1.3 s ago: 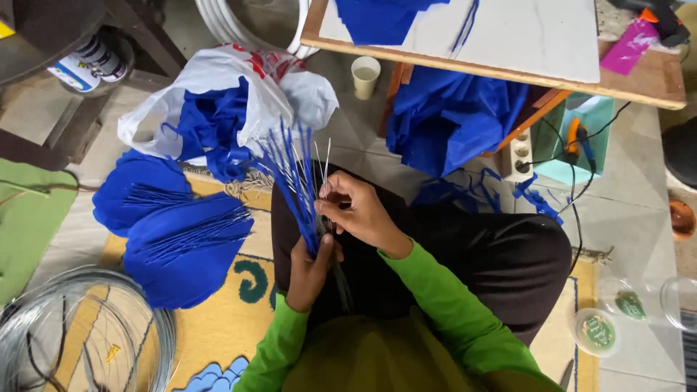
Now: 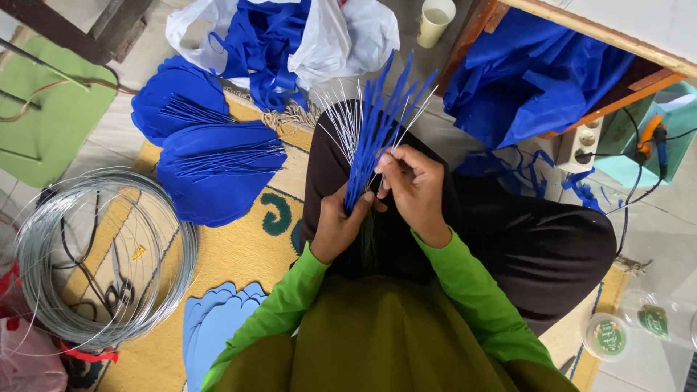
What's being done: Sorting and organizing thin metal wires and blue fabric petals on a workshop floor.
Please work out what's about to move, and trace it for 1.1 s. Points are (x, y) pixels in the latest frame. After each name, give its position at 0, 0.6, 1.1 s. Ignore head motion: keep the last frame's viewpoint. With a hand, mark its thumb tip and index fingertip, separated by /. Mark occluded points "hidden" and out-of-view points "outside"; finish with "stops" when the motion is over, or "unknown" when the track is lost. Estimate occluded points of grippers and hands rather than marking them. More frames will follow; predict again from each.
bundle of bare and blue-wrapped wires: (363, 163) (356, 169) (340, 169)
few thin bare metal wires: (386, 158) (453, 84) outside
left hand: (375, 191)/(374, 206) (373, 211)/(378, 204) (369, 211)/(377, 207)
right hand: (383, 155)/(377, 161) (470, 47)/(463, 33) outside

